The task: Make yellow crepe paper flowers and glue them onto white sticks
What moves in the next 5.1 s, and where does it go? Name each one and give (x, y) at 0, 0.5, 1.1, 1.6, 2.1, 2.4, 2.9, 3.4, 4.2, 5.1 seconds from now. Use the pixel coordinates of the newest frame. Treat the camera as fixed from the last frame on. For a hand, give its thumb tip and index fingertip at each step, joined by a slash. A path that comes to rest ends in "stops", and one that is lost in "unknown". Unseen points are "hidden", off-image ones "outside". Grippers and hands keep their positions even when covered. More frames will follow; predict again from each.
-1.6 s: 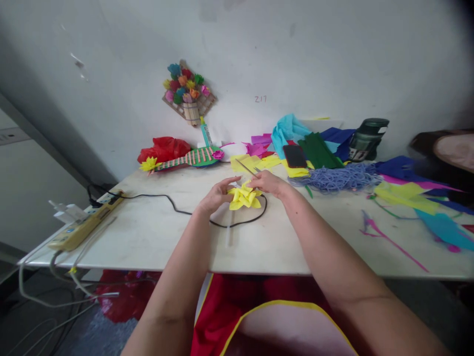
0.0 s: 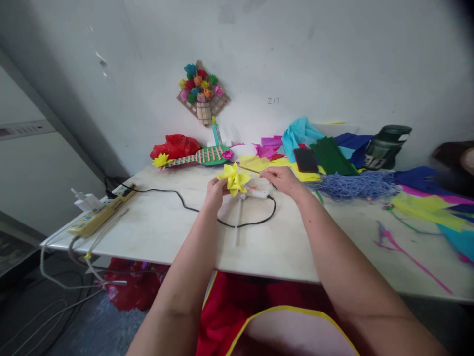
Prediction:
thin wooden stick: (256, 172) (263, 181) (262, 182) (262, 182) (262, 183) (260, 187) (254, 188) stops
right hand: (262, 174)/(261, 180) (266, 181)/(267, 183) (265, 182)/(266, 183) (266, 182)/(267, 182) (263, 183)/(263, 183) (259, 187)/(254, 181) (255, 188)/(244, 184) (256, 191)/(242, 184) stops

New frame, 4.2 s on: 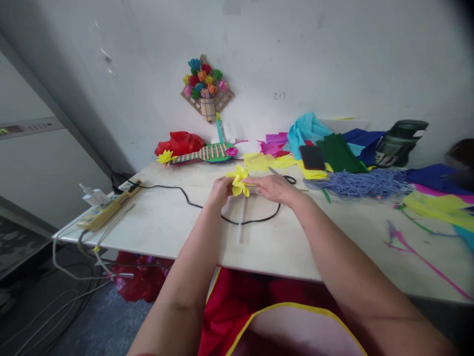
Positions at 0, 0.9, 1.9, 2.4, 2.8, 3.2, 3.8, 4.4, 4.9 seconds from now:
yellow crepe paper flower: (239, 182) (238, 181) (250, 198) (251, 202) (254, 179) (252, 177) (252, 179) (250, 185) (250, 188)
thin wooden stick: (256, 186) (257, 186) (262, 170) (251, 174) (276, 160) (275, 161) (271, 164) (263, 169) (266, 178)
left hand: (236, 179)/(237, 180) (235, 178)/(236, 177) (249, 192)/(252, 191) (250, 195)/(254, 193) (239, 176)/(243, 168) (246, 183)/(242, 170) (245, 181)/(241, 168) (245, 185)/(245, 173) (245, 187)/(247, 176)
right hand: (258, 189)/(242, 181) (259, 188)/(244, 182) (256, 179)/(255, 180) (251, 187)/(253, 188) (266, 170)/(267, 171) (266, 170)/(266, 172) (264, 175)/(266, 177) (267, 169)/(267, 177) (267, 177)/(267, 178)

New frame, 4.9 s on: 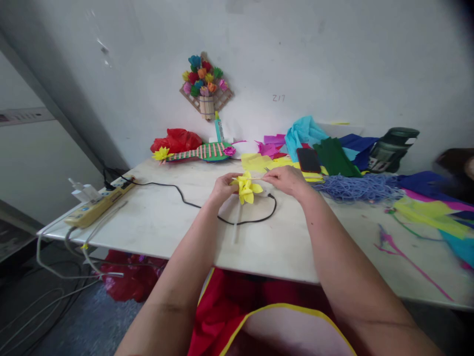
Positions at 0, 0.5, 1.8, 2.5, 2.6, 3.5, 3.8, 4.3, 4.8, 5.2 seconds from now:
yellow crepe paper flower: (247, 188) (247, 188) (250, 195) (253, 196) stops
thin wooden stick: (262, 179) (263, 178) (259, 180) (259, 180) (259, 180) (286, 168) (290, 167) (296, 168) (293, 164) (291, 164)
left hand: (241, 187)/(244, 176) (239, 188)/(243, 176) (241, 192)/(247, 183) (244, 183)/(247, 185) (245, 183)/(247, 185) stops
right hand: (264, 178)/(264, 179) (263, 177)/(266, 178) (258, 181)/(249, 178) (257, 184)/(247, 179) (257, 183)/(247, 179) (249, 180)/(248, 182) stops

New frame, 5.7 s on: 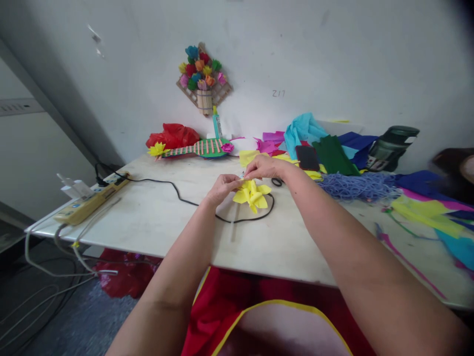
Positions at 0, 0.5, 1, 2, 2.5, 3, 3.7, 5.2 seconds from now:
thin wooden stick: (290, 162) (290, 160) (290, 159) (273, 179) hidden hidden hidden hidden
right hand: (247, 180)/(246, 182) (247, 179)/(245, 180) (247, 180)/(244, 180) (253, 178)/(250, 181) (255, 176)/(253, 174) (252, 177)/(254, 181) (254, 181)/(251, 180) (257, 183)/(251, 179)

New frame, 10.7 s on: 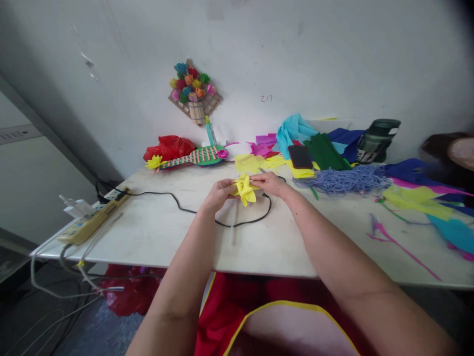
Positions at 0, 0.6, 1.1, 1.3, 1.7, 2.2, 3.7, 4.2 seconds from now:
yellow crepe paper flower: (245, 189) (243, 186) (237, 181) (234, 178) (236, 178) (229, 174) stops
thin wooden stick: hidden (259, 177) (303, 184) (303, 190) (303, 203) (303, 203) hidden hidden
white hot glue gun: (258, 194) (258, 194) (258, 194) (258, 194) (258, 194) (244, 192) (251, 171) (247, 174)
left hand: (239, 187)/(241, 185) (236, 186)/(237, 184) (231, 182)/(231, 179) (228, 181)/(228, 177) (229, 181)/(230, 176) (223, 177)/(223, 174) stops
right hand: (251, 184)/(244, 180) (258, 180)/(252, 175) (271, 178)/(270, 180) (270, 179)/(270, 181) (256, 174)/(254, 173) (254, 194)/(248, 186) (249, 181)/(250, 181) (246, 184)/(246, 179)

